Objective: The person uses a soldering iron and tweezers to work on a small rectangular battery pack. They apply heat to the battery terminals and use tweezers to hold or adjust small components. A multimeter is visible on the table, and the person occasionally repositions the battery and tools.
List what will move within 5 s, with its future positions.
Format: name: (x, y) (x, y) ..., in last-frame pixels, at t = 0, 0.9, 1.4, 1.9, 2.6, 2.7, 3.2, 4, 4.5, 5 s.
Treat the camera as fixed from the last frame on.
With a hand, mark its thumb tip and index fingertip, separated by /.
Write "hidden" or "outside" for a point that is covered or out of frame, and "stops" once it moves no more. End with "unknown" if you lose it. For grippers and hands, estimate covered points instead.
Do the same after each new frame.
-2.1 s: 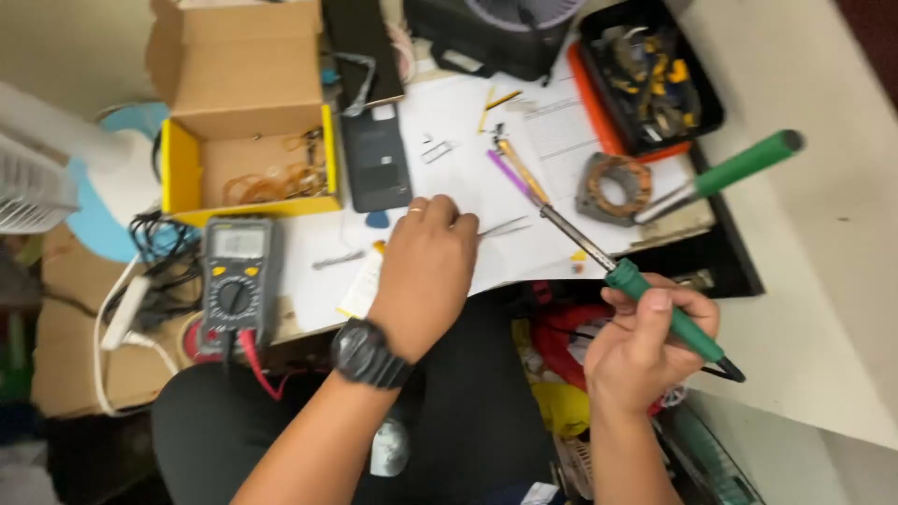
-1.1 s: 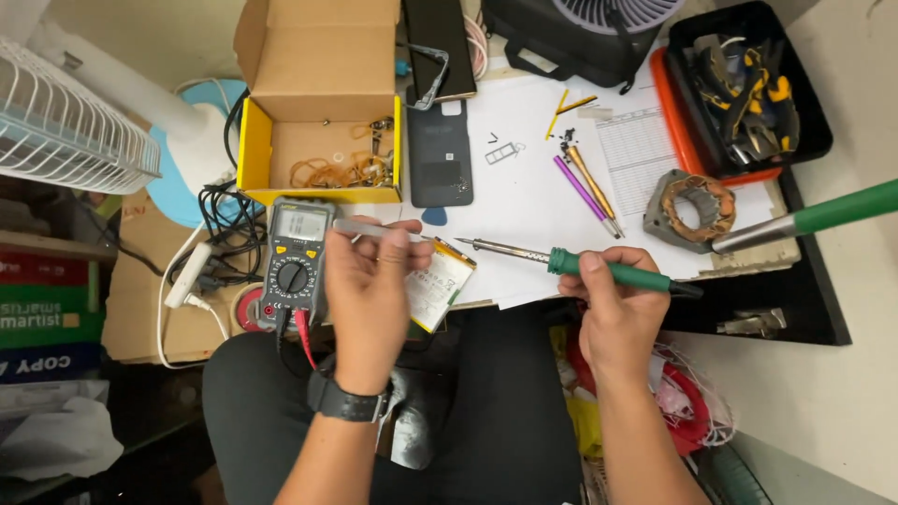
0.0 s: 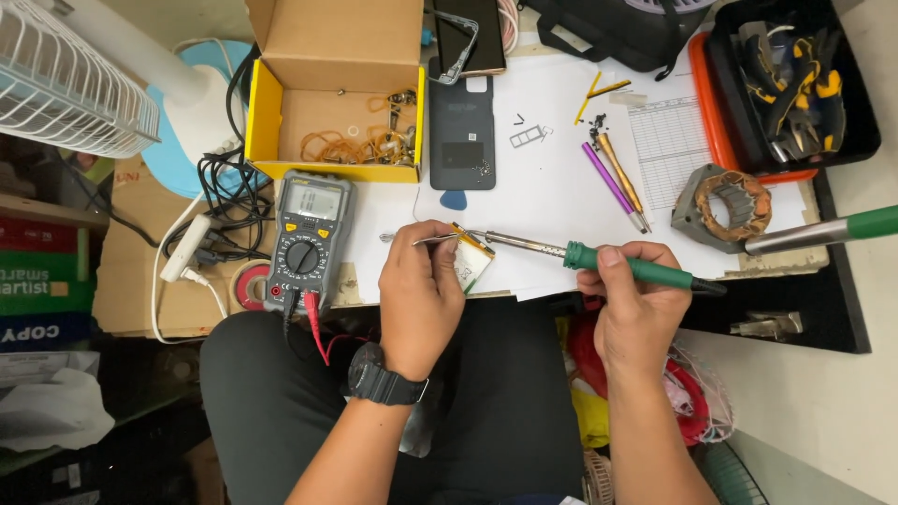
metal tweezers: (439, 237) (441, 237) (440, 238) (440, 237) (442, 235) (442, 236) (442, 234) (419, 238) (429, 250) (435, 243)

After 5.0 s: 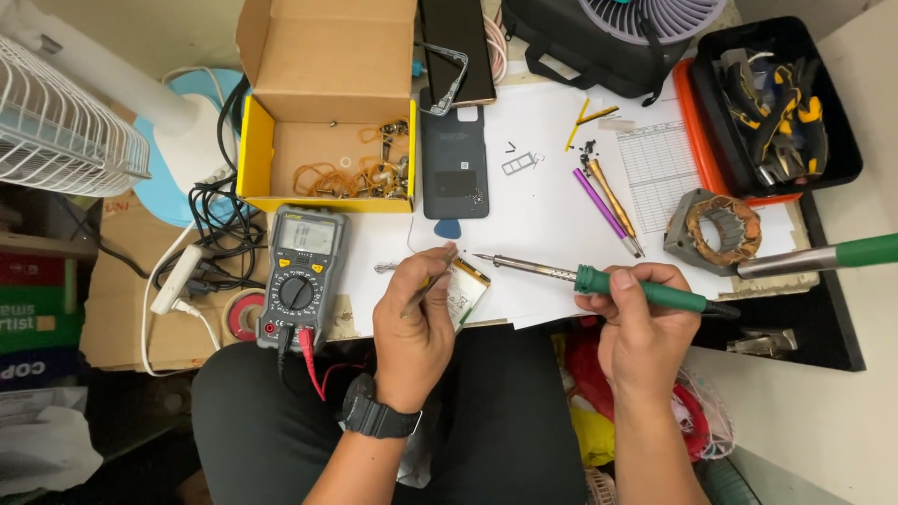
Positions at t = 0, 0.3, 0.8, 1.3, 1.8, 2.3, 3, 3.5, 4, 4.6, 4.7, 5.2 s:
green-handled soldering iron with black cord: (591, 281) (587, 283) (588, 279) (584, 277) (581, 278) (580, 277) (608, 267) (587, 257) stops
right hand: (621, 269)/(628, 277) (613, 270)/(622, 279) (616, 260)/(629, 274) (611, 259)/(623, 273) (609, 260)/(619, 273) (607, 258)/(618, 271) (639, 266)/(676, 242) (616, 253)/(650, 224) (613, 252)/(649, 225) (611, 252)/(644, 225) (612, 252)/(645, 225) (618, 252)/(651, 225)

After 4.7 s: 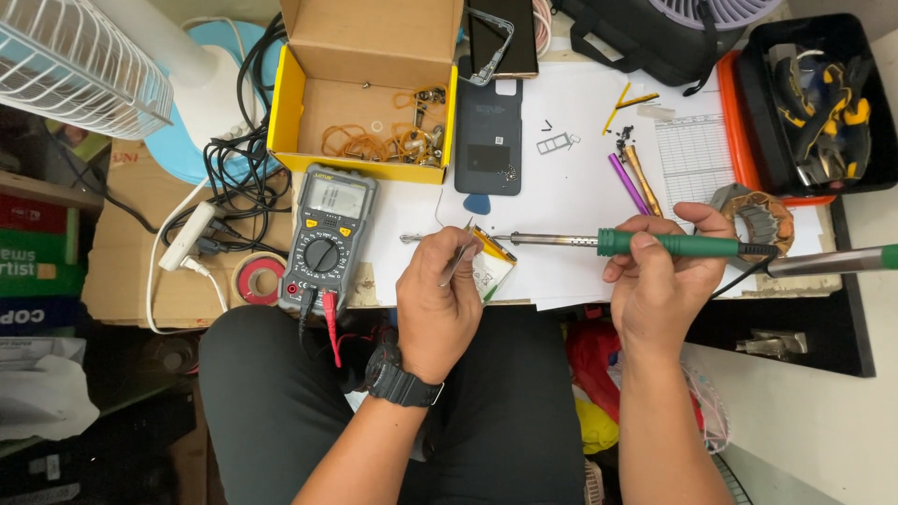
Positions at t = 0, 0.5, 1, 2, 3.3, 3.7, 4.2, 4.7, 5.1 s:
green-handled soldering iron with black cord: (613, 243) (619, 242) (612, 243) (611, 241) (615, 255) (612, 253) (622, 250) (620, 250) (680, 264)
right hand: (645, 239)/(682, 215) (651, 240)/(687, 216) (643, 240)/(680, 216) (637, 234)/(678, 214) (643, 249)/(684, 233) (641, 246)/(681, 229) (653, 245)/(691, 232) (651, 243)/(690, 232) (695, 285)/(731, 285)

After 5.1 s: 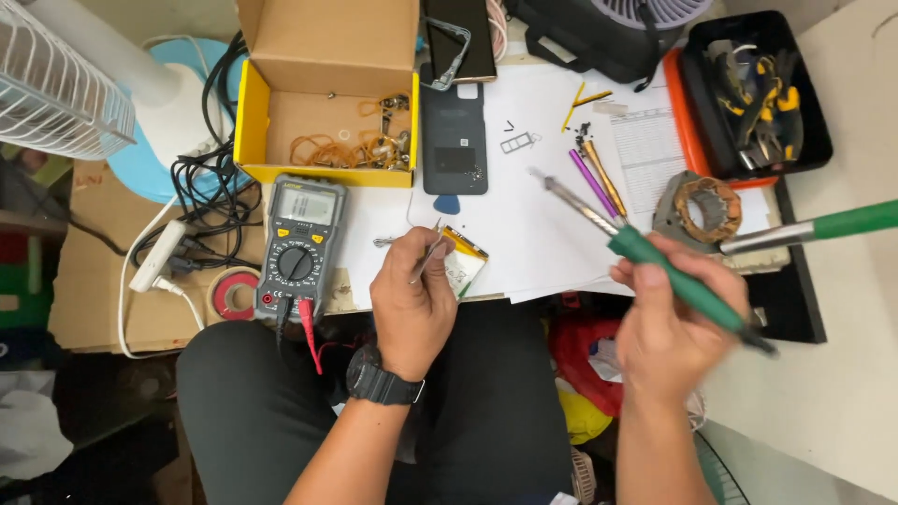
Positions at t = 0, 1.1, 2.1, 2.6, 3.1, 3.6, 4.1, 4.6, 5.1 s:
green-handled soldering iron with black cord: (633, 245) (763, 321) (770, 347) (700, 303) (598, 255) (591, 248) stops
metal tweezers: (427, 254) (409, 246) (404, 245) (423, 265) (437, 261) stops
left hand: (429, 251)/(433, 237) (425, 233)/(418, 228) (423, 229)/(411, 226) (434, 257)/(441, 243) (441, 254)/(444, 244) stops
right hand: (648, 264)/(679, 262) (752, 349)/(754, 344) (774, 362)/(774, 374) (704, 339)/(733, 314) (620, 235)/(619, 246) (610, 227)/(611, 241) (605, 226)/(605, 242) (603, 226)/(603, 242) (611, 229)/(610, 241)

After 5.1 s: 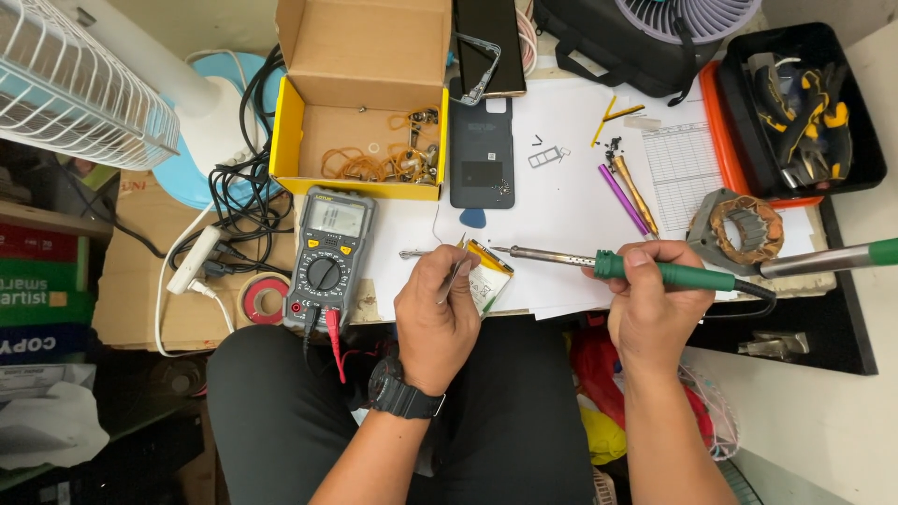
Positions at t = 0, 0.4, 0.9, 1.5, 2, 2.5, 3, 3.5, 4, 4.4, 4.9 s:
green-handled soldering iron with black cord: (610, 265) (738, 309) (799, 361) (809, 368) (822, 383) (750, 383) (646, 260) (634, 253) (646, 273) (679, 268) (713, 300)
metal tweezers: (452, 271) (448, 279) (435, 273) (434, 267) (435, 266) (449, 270) (440, 251) (443, 250) (453, 250) (451, 249) (475, 241)
left hand: (458, 263)/(463, 256) (456, 274)/(470, 261) (454, 257)/(450, 256) (453, 255)/(450, 252) (451, 255)/(450, 252) (466, 263)/(468, 253) (451, 251)/(448, 242) (459, 253)/(460, 244) (466, 251)/(466, 244) (466, 252)/(464, 244) (487, 249)/(486, 237)
right hand: (632, 246)/(631, 258) (781, 317)/(784, 319) (788, 373)/(808, 366) (813, 380)/(824, 379) (814, 394)/(841, 395) (763, 398)/(768, 395) (662, 264)/(666, 252) (655, 253)/(653, 249) (669, 277)/(671, 272) (707, 273)/(702, 271) (742, 309)/(740, 305)

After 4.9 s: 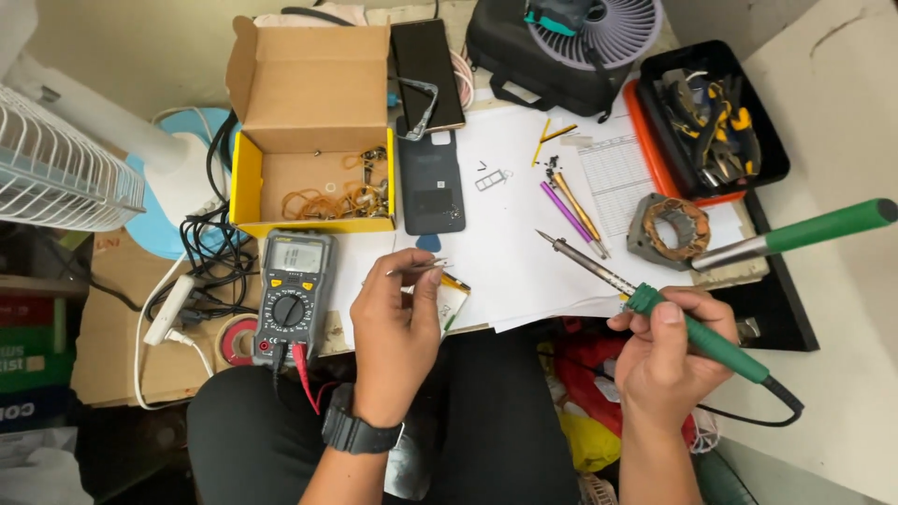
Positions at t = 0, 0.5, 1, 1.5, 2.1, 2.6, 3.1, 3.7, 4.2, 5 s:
green-handled soldering iron with black cord: (645, 300) (642, 316) (647, 312) (644, 313) (642, 313) (641, 314) (642, 312) (606, 260) (569, 253) (556, 243)
metal tweezers: (418, 268) (494, 174) (497, 173) (498, 179) (498, 178) (499, 179) (495, 178) (432, 247) (424, 244) (421, 245)
left hand: (430, 274)/(428, 263) (492, 184)/(500, 190) (489, 188)/(503, 189) (486, 191)/(502, 195) (488, 189)/(502, 195) (489, 190)/(502, 197) (490, 188)/(499, 195) (434, 252)/(439, 257) (425, 247)/(435, 251) (424, 252)/(438, 248)
right hand: (669, 306)/(671, 302) (664, 322)/(666, 319) (667, 318)/(670, 313) (664, 320)/(668, 315) (661, 319)/(664, 314) (659, 320)/(664, 315) (662, 317)/(668, 310) (649, 249)/(626, 248) (589, 226)/(586, 238) (571, 214)/(571, 231)

